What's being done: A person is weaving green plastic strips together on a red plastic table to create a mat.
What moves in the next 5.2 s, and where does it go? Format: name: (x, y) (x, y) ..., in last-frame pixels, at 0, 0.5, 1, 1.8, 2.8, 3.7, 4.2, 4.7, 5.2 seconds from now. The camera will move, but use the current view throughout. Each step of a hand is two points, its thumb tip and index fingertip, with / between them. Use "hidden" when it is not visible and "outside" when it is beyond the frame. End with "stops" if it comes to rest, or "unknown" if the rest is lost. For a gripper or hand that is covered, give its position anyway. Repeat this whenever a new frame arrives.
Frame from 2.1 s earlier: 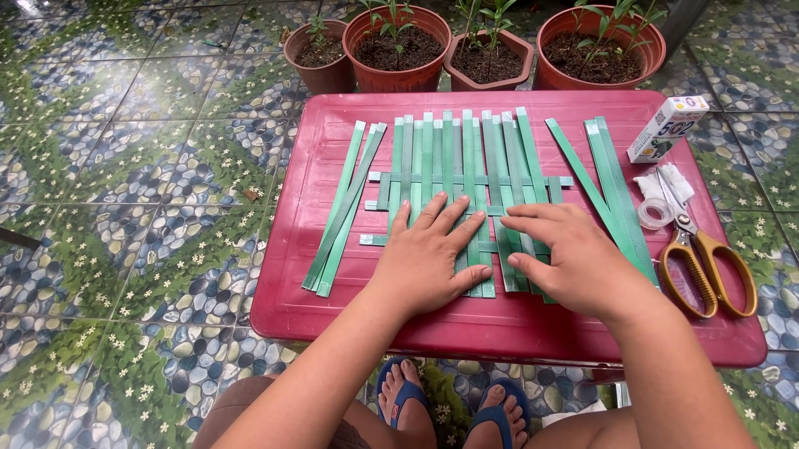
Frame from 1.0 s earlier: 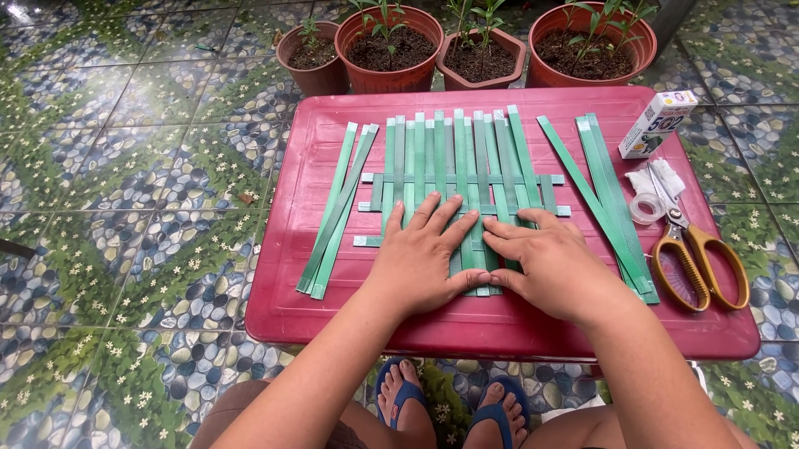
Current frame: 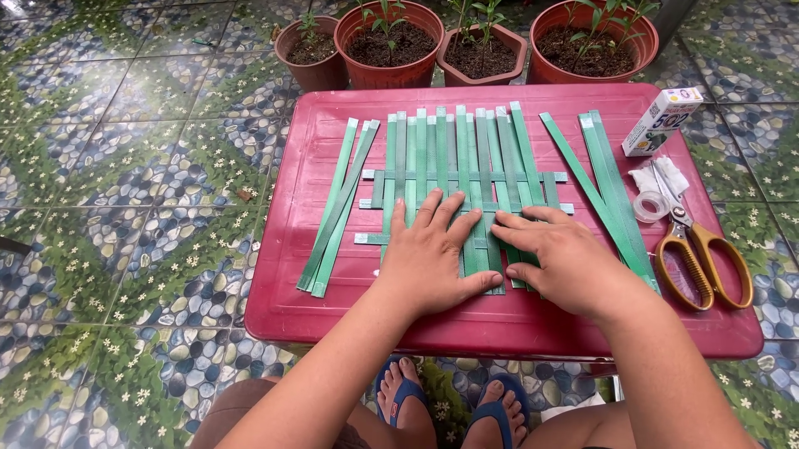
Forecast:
right hand: (511, 268)/(494, 234) (511, 274)/(493, 234) (518, 313)/(518, 262) (524, 264)/(517, 247) (510, 250)/(503, 212) (524, 253)/(521, 220) (518, 271)/(517, 230) (514, 269)/(514, 230) (534, 252)/(530, 228)

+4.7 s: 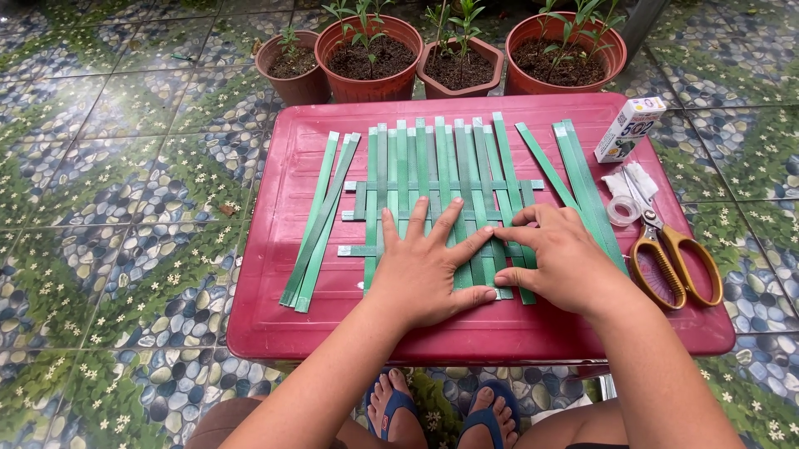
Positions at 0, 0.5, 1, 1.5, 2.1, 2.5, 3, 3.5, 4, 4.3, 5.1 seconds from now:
left hand: (495, 294)/(487, 231) (499, 292)/(501, 244) (498, 292)/(500, 244) (505, 274)/(498, 248) (503, 276)/(499, 239) (508, 279)/(503, 234) (508, 279)/(502, 234) (502, 275)/(500, 238) stops
right hand: (496, 276)/(495, 237) (515, 259)/(509, 235) (515, 282)/(511, 248) (510, 284)/(511, 246) (520, 282)/(519, 243) (521, 303)/(517, 232) (529, 302)/(510, 240) (520, 300)/(514, 244) (523, 299)/(514, 243) (517, 243)/(510, 210) (528, 259)/(522, 231)

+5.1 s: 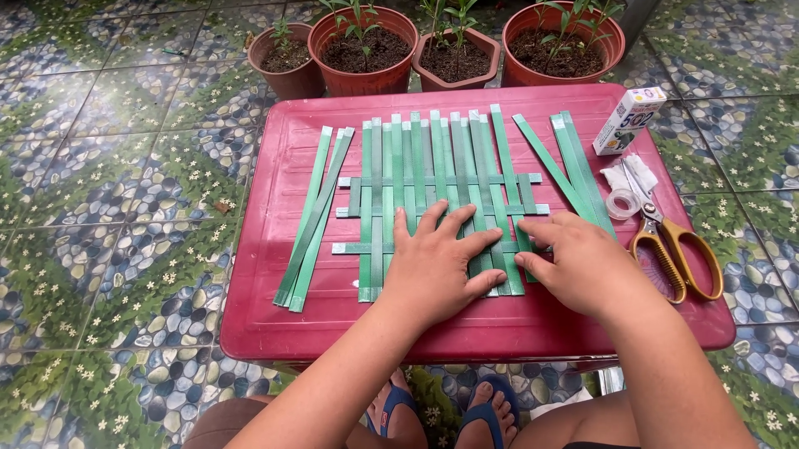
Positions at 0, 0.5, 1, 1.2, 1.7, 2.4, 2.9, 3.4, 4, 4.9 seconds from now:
dark green plastic strip: (316, 216) (316, 216) (316, 216) (316, 216) (316, 216) (316, 216) (309, 215) (274, 209) (243, 224) (243, 224)
green plastic strip: (573, 201) (573, 201) (573, 201) (573, 201) (573, 201) (573, 201) (573, 201) (573, 201) (576, 204) (564, 182)
left hand: (500, 271)/(496, 235) (500, 270)/(497, 234) (504, 275)/(499, 232) (501, 270)/(497, 235) (501, 269)/(497, 234) (339, 218)/(326, 199) (287, 265)/(280, 241) (281, 257)/(284, 250) (333, 214)/(335, 216) (394, 232)/(399, 229)
right hand: (525, 255)/(519, 226) (529, 273)/(520, 240) (523, 282)/(515, 241) (522, 274)/(516, 246) (523, 246)/(516, 243) (544, 220)/(537, 220) (533, 221)/(522, 222) (523, 227)/(511, 227) (593, 233)/(601, 218) (582, 227)/(579, 227)

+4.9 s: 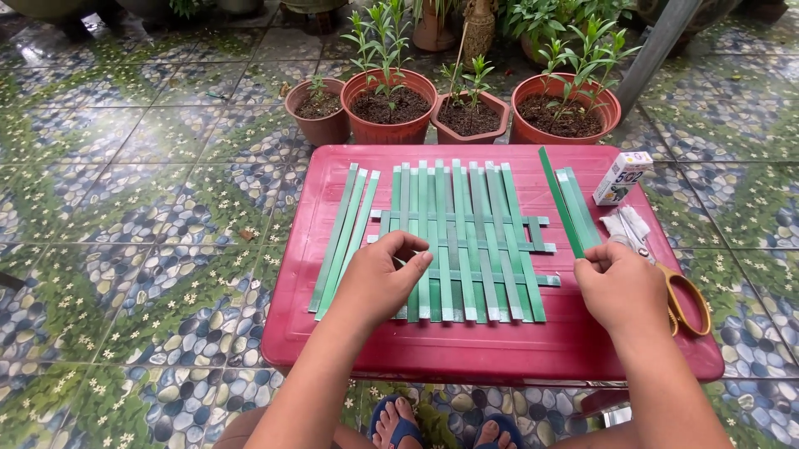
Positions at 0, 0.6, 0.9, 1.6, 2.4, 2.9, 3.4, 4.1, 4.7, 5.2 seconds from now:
green plastic strip: (568, 224) (569, 243) (569, 243) (569, 243) (565, 242) (562, 241) (561, 242) (564, 211) (368, 211) (341, 241)
left hand: (426, 256)/(428, 255) (414, 250)/(414, 250) (403, 246)/(404, 247) (403, 248)/(405, 251) (409, 252)/(410, 255) (410, 252)/(412, 255) (410, 252)/(411, 254) (409, 252)/(411, 254) (373, 239)/(384, 234) (340, 256)/(331, 245)
right hand: (585, 264)/(582, 264) (593, 263)/(602, 254) (595, 271)/(610, 260) (575, 286)/(591, 269) (570, 280)/(596, 264) (573, 284)/(591, 272) (573, 284)/(597, 275) (578, 266)/(579, 261) (538, 260)/(539, 248) (594, 275)/(611, 265)

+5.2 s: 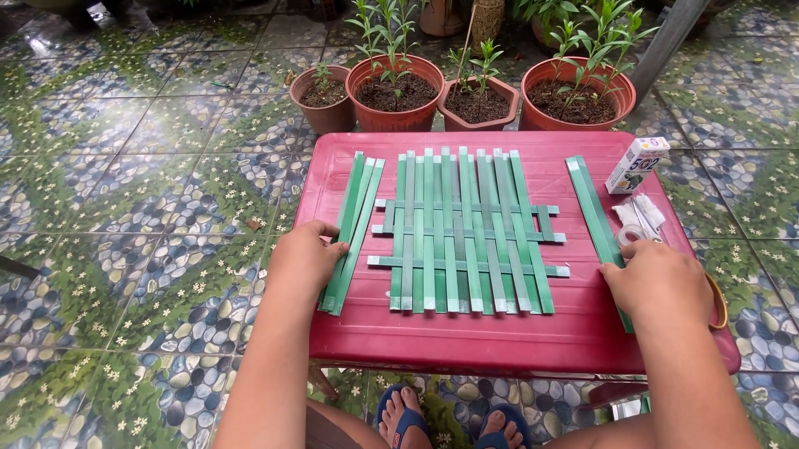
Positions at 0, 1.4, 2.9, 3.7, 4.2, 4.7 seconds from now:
green plastic strip with taped ends: (602, 238) (579, 200) (450, 240) (452, 240) (451, 242) (452, 272)
left hand: (344, 246)/(335, 235) (391, 227)/(393, 223) (467, 258)/(459, 263) (465, 257)/(458, 265) (464, 261)/(458, 269) (460, 276)/(459, 279)
right hand: (604, 266)/(622, 255) (597, 236)/(599, 244) (489, 282)/(486, 272) (492, 281)/(486, 272) (494, 277)/(486, 274) (523, 292)/(508, 280)

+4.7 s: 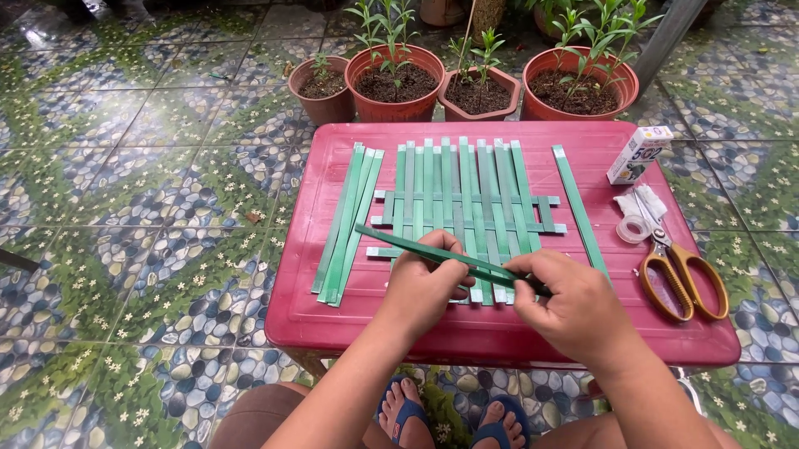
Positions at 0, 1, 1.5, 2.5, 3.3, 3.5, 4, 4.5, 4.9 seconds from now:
green plastic strip with taped ends: (452, 259) (474, 326) (478, 323) (451, 319) (451, 321) (450, 320) (455, 312) (473, 283) (446, 270)
left hand: (460, 266)/(459, 268) (497, 332)/(487, 332) (501, 329)/(495, 328) (376, 326)/(357, 299) (381, 329)/(382, 310) (379, 329)/(382, 310) (381, 320)/(379, 300) (348, 246)/(348, 266) (353, 233)/(350, 253)
right hand: (523, 282)/(508, 269) (574, 332)/(559, 321) (572, 313)/(565, 303) (528, 338)/(522, 324) (516, 333)/(514, 319) (514, 333)/(511, 316) (530, 302)/(520, 291) (615, 228)/(596, 229) (583, 245)/(572, 249)

